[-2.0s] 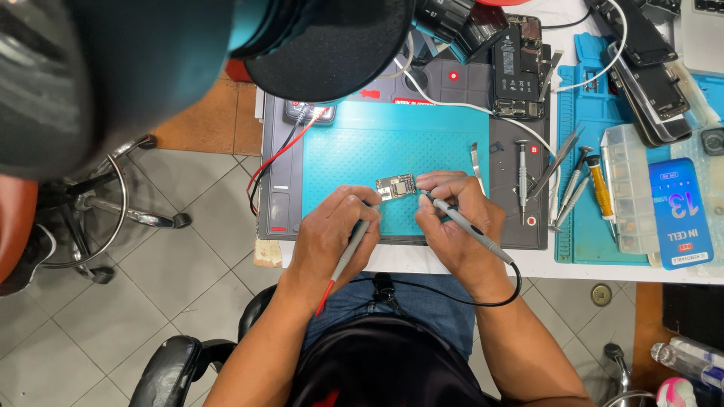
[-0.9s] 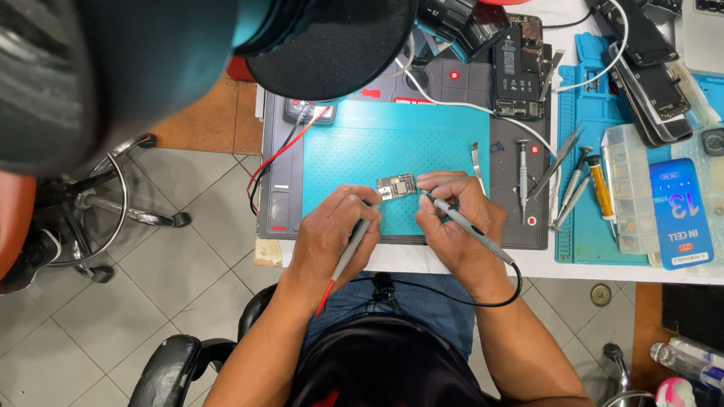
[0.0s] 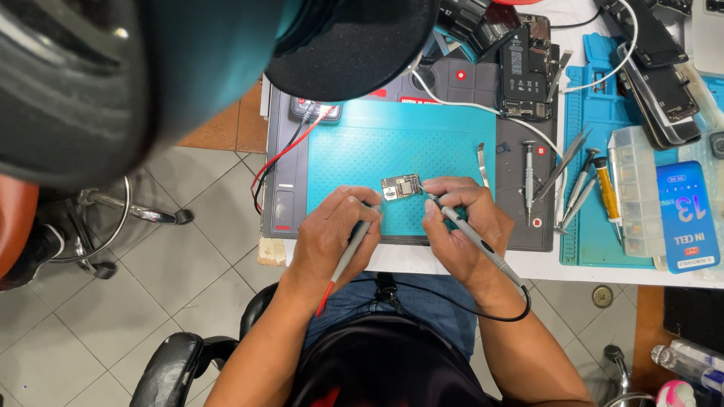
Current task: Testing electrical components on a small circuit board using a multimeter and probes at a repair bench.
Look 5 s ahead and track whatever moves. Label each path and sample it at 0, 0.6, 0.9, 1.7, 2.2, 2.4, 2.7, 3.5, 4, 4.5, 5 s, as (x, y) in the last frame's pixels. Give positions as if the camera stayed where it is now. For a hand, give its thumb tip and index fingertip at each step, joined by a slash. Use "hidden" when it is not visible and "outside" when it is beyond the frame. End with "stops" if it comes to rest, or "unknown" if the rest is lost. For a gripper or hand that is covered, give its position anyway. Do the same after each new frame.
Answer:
small phone circuit board: (400, 187) (400, 187) (400, 187) (396, 187) (395, 187) (395, 187) (394, 187) (405, 188) (415, 190) stops
gray multimeter probe with black lead: (476, 239) (475, 241) (474, 239) (445, 217) (437, 220) (438, 222) (438, 219) (434, 221) (442, 237) (451, 221) (456, 218)
left hand: (376, 213)/(375, 224) (377, 212)/(376, 223) (376, 213)/(377, 224) (377, 213)/(373, 225) (377, 212)/(372, 225) (377, 213)/(373, 226) (377, 214)/(373, 225) (373, 207)/(373, 216) (375, 205)/(370, 215) (377, 207)/(374, 214) (386, 210)/(383, 208)
right hand: (429, 198)/(444, 208) (428, 198)/(443, 208) (428, 199)/(442, 209) (392, 192)/(406, 194) (389, 193)/(401, 196) (389, 195)/(401, 197) (388, 195)/(401, 197) (413, 193)/(407, 181) (431, 203)/(414, 204) (423, 197)/(424, 183) (422, 198)/(432, 182)

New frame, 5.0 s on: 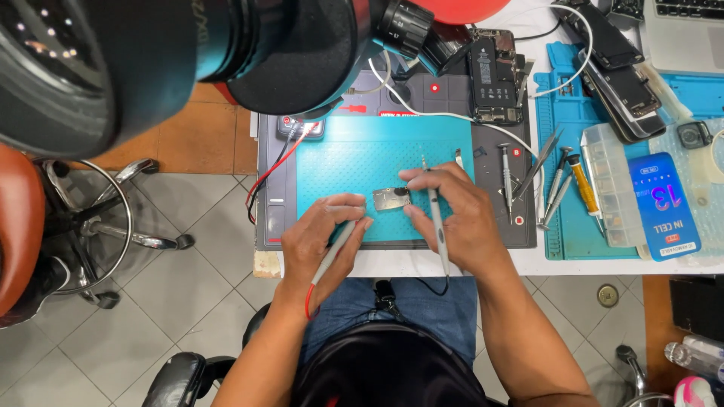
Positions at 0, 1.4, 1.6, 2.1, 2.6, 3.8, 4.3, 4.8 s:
gray multimeter probe with red lead: (334, 251) (348, 245) (346, 247) (346, 242) (350, 245) stops
gray multimeter probe with black lead: (437, 220) (455, 268) stops
left hand: (369, 217)/(366, 216) (371, 212)/(377, 204) (370, 215)/(373, 211) (372, 212)/(373, 210) (375, 216)/(377, 215) stops
right hand: (403, 204)/(411, 189) (415, 216)/(422, 225) (416, 217)/(422, 225) (412, 218)/(420, 225) stops

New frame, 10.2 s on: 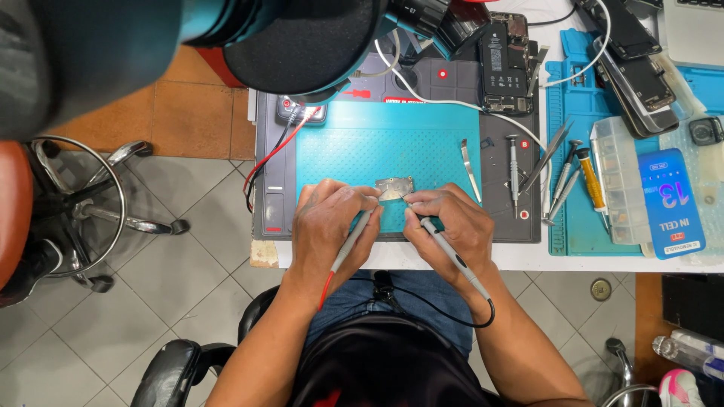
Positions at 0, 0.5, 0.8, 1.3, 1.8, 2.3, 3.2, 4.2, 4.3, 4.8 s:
gray multimeter probe with black lead: (451, 252) (457, 255) (469, 256) (464, 250) stops
right hand: (407, 206)/(413, 212) (411, 205)/(419, 211) (421, 203)/(432, 212) (415, 201)/(427, 212) (414, 199)/(427, 212) (417, 200)/(427, 212) (403, 206)/(415, 213) (405, 206)/(417, 216) stops

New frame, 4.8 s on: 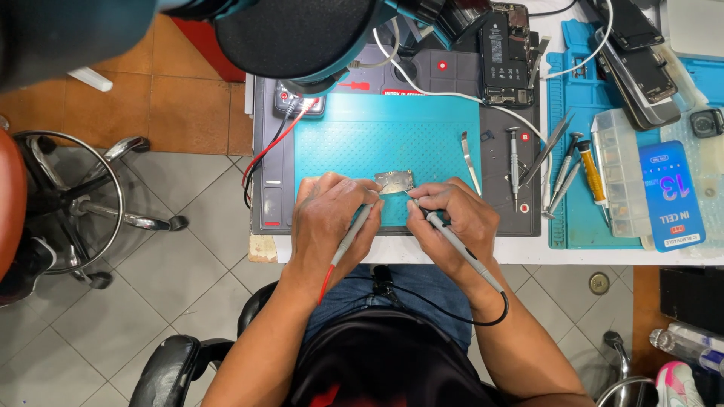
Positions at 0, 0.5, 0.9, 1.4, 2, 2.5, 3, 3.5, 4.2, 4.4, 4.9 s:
gray multimeter probe with black lead: (459, 246) (463, 243) (461, 242) (461, 241) (458, 250) (450, 258) (452, 261) (463, 246) stops

